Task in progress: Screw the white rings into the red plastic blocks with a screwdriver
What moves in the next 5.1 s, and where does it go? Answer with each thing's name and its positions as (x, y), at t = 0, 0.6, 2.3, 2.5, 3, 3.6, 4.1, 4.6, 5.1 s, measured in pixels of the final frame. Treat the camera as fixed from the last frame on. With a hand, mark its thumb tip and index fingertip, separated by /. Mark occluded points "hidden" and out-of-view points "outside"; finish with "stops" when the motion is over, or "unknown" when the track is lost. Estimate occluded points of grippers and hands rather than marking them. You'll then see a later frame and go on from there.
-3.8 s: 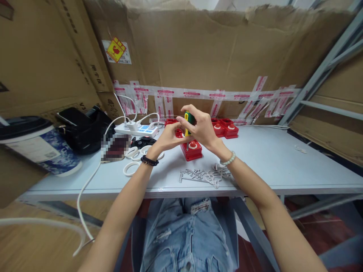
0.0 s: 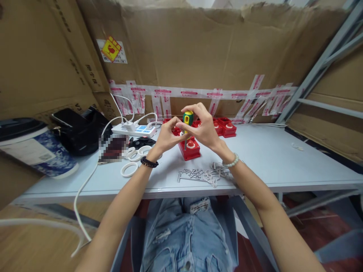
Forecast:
green and yellow screwdriver: (187, 125) (186, 126) (188, 125) (188, 129) (189, 129) (194, 130) (231, 114) (227, 156) (221, 161)
left hand: (192, 134)/(181, 130) (190, 133)/(182, 133) (191, 132)/(184, 131) (192, 144)/(190, 129) (189, 155)/(193, 134) (190, 155)/(191, 137) (187, 149)/(192, 136) (183, 151)/(186, 139) (192, 152)/(192, 137)
right hand: (180, 123)/(182, 113) (181, 123)/(185, 112) (183, 123)/(181, 112) (187, 122)/(180, 113) (179, 124)/(189, 119) (188, 115)/(201, 119) (238, 89)/(238, 88) (222, 159)/(220, 158) (220, 167)/(221, 168)

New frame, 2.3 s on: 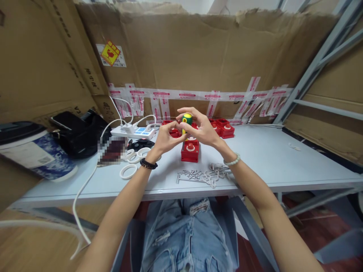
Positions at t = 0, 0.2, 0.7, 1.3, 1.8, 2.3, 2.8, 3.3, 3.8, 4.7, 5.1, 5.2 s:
green and yellow screwdriver: (186, 127) (186, 130) (187, 130) (192, 131) (228, 115) (225, 156) (219, 161) (231, 153) (238, 141) (251, 134) (256, 118) (258, 110)
red plastic block with white ring: (191, 150) (190, 150) (191, 149) (191, 149) (188, 145) (183, 149) stops
small metal hammer with string: hidden hidden hidden hidden hidden hidden hidden hidden (232, 153) (236, 129) (242, 103) (245, 93)
left hand: (189, 133)/(182, 133) (190, 145)/(189, 130) (188, 156)/(191, 135) (188, 156)/(190, 138) (186, 150)/(190, 137) (182, 152)/(185, 140) (190, 153)/(191, 138) (190, 153)/(191, 140) stops
right hand: (181, 125)/(179, 114) (184, 124)/(178, 115) (177, 125)/(186, 121) (186, 117)/(199, 120) (233, 91)/(233, 91) (220, 160)/(218, 158) (219, 168)/(220, 169) (230, 157)/(226, 158) (231, 145)/(230, 146) (233, 118)/(238, 120) (248, 90)/(248, 92) (254, 79)/(253, 81)

